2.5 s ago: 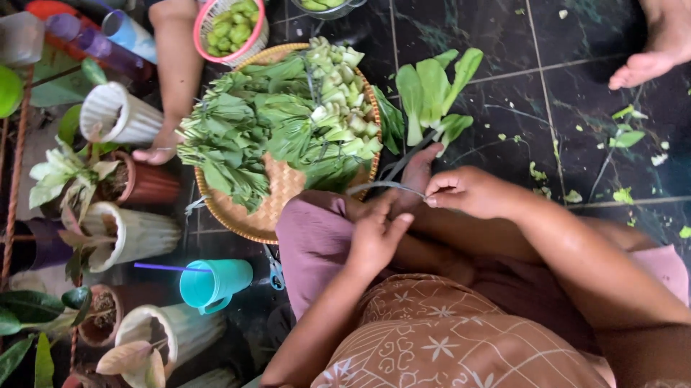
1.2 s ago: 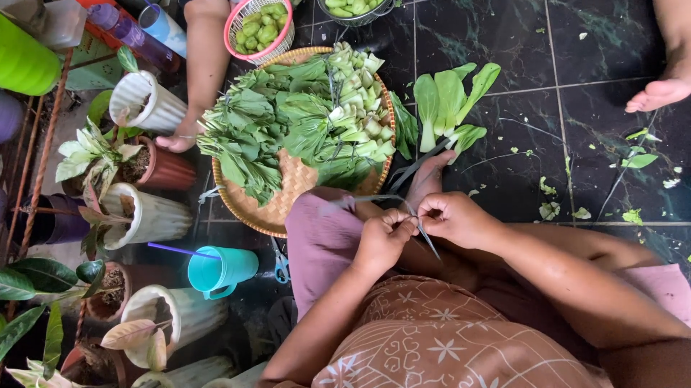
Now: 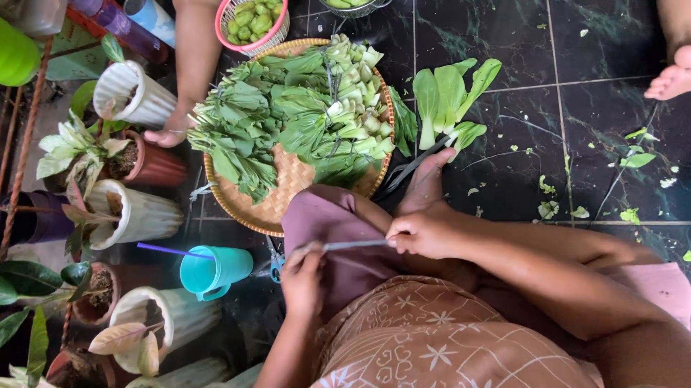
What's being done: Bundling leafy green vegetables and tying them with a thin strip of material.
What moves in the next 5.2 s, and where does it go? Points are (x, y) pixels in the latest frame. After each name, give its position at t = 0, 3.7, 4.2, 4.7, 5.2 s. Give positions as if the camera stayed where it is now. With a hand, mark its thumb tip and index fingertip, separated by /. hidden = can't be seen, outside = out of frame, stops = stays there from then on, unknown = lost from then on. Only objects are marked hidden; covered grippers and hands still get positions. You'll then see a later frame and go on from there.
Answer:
bok choy bunch: (445, 99) (502, 47) (448, 67) (451, 89) (338, 221)
gray tying strip: (354, 245) (349, 257) (337, 244) (336, 245) (311, 250)
left hand: (320, 247)/(320, 246) (331, 267)/(326, 258) (323, 254)/(320, 245) (320, 256)/(319, 247) (287, 256)/(295, 265)
right hand: (389, 240)/(389, 243) (481, 95)/(504, 87) (442, 101)/(439, 105) (445, 123)/(456, 129) (342, 260)/(344, 257)

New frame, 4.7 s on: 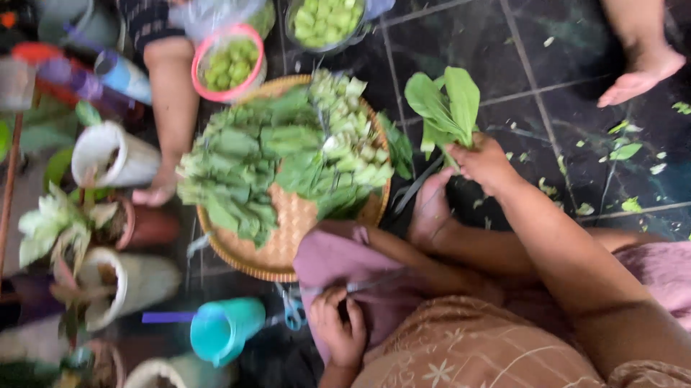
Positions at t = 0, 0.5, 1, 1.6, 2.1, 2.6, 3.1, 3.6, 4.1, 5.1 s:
bok choy bunch: (448, 113) (359, 257) (345, 264) (337, 282) (331, 285) (331, 285) (326, 302) (320, 288) (320, 284) (329, 288)
gray tying strip: (362, 286) (334, 293) (326, 295) (308, 339) (321, 328) (324, 320) (340, 322) (344, 297) (383, 293) (400, 262)
left hand: (348, 301)/(345, 291) (310, 305)/(318, 312) (309, 300)/(313, 309) (301, 346)/(299, 354) (317, 344)/(315, 346) (304, 336)/(306, 334) (327, 320)/(327, 320) (346, 307)/(343, 298) (369, 324)/(357, 300) (396, 258)/(402, 255)
right hand: (446, 146)/(457, 149) (369, 299)/(370, 295) (350, 310)/(365, 291) (349, 326)/(362, 297) (367, 308)/(364, 292) (383, 290)/(385, 289) (348, 322)/(341, 313) (346, 293)/(340, 278) (401, 280)/(395, 276) (490, 292)/(480, 292)

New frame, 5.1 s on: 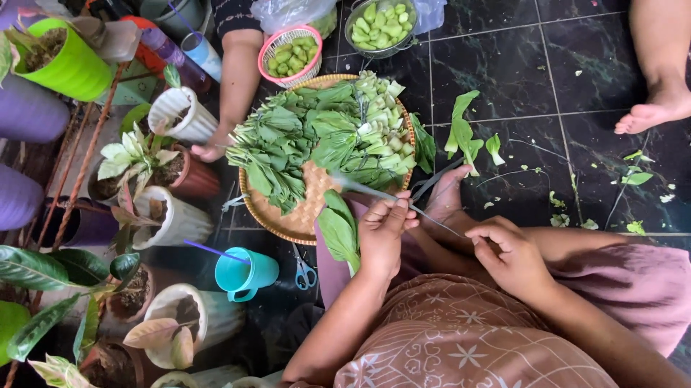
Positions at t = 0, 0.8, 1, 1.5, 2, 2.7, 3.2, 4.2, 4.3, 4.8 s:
gray tying strip: (405, 205) (438, 213) (438, 217) (436, 230) (459, 203) (642, 153) outside hidden hidden (401, 203)
left hand: (402, 200)/(408, 199) (444, 235)/(441, 227) (438, 234)/(438, 228) (431, 234)/(433, 232) (410, 224)/(410, 222) (312, 207)/(307, 216) (512, 216)/(526, 186) (396, 146)/(404, 146) (408, 153)/(415, 153) (387, 213)/(385, 209)
right hand: (476, 241)/(467, 238) (449, 230)/(441, 224) (445, 234)/(441, 228) (439, 231)/(439, 222) (509, 185)/(506, 184) outside outside unknown

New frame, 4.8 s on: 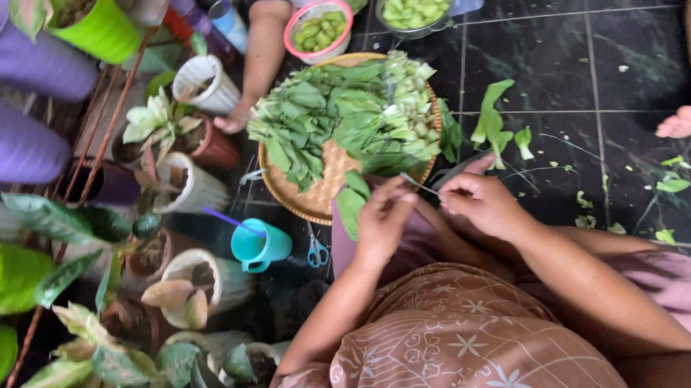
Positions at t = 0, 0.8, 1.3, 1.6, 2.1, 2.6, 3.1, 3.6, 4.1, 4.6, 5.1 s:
bok choy bunch: (352, 203) (352, 203) (352, 203) (352, 203) (352, 203) (358, 214) (342, 213) (361, 212) stops
gray tying strip: (423, 186) (396, 232) (391, 243) (388, 233) (387, 236) (391, 241) (388, 241) (371, 240) (368, 237) (373, 237) (380, 235)
left hand: (409, 195)/(407, 191) (354, 252)/(358, 248) (361, 255)/(360, 247) (362, 255)/(361, 243) (362, 253)/(363, 241) (380, 254)/(359, 251) (366, 249)/(356, 247) (374, 252)/(363, 249) (380, 256)/(362, 249) (355, 232)/(351, 239) (328, 237)/(328, 240)
right hand: (442, 198)/(438, 195) (418, 233)/(418, 228) (400, 238)/(403, 234) (404, 233)/(410, 229) (404, 238)/(408, 235) (401, 242)/(397, 236) (399, 240)/(398, 236) (378, 239)/(375, 239) (377, 244)/(379, 233) (376, 244)/(382, 236) (406, 236)/(403, 233)

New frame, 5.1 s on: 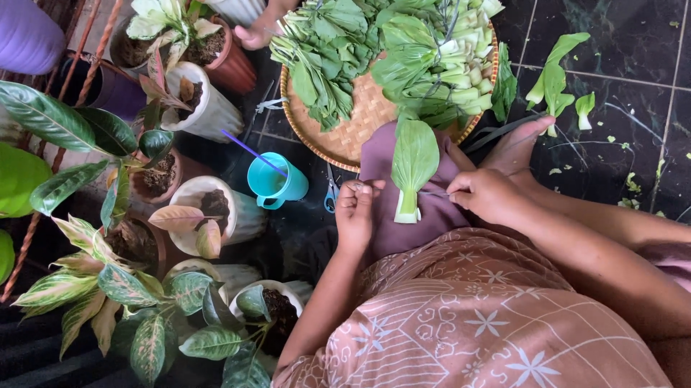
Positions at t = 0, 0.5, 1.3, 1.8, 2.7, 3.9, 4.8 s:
gray tying strip: (423, 192) (410, 182) (398, 176) (398, 181) (401, 185) (403, 185) (403, 192)
left hand: (367, 185)/(367, 189) (419, 186)/(419, 186) (403, 178)/(408, 182) (405, 182)/(405, 180) (398, 186)/(400, 189) (413, 195)/(404, 198) (401, 187)/(404, 192)
right hand: (449, 197)/(445, 193) (412, 174)/(410, 171) (414, 183)/(416, 179) (416, 190)/(417, 192) (413, 187)/(413, 186) (408, 192)/(409, 185) (415, 199)/(424, 205)

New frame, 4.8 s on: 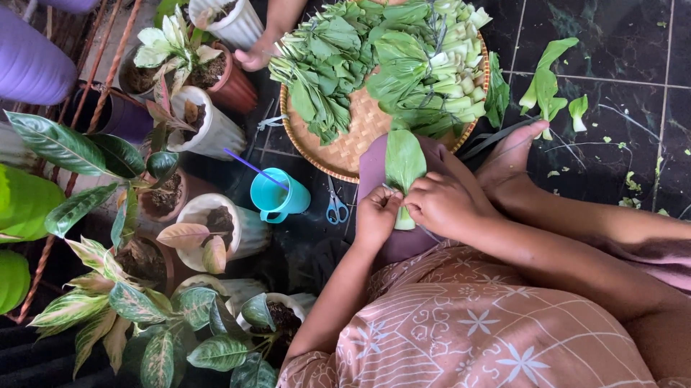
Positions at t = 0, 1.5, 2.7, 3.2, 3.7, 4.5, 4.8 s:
bok choy bunch: (405, 172) (407, 173) (412, 16) stops
gray tying strip: (402, 198) (404, 196) (439, 24) stops
thin gray tying strip: hidden hidden hidden outside (628, 179) (485, 165) (418, 201)
left hand: (397, 193)/(401, 198) (380, 199)/(374, 186) (416, 161)/(420, 156) unknown
right hand: (410, 204)/(419, 210) (421, 202)/(424, 200) (511, 35)/(510, 24) outside (690, 175)/outside (526, 155)/(521, 158) (476, 183)/(470, 186)

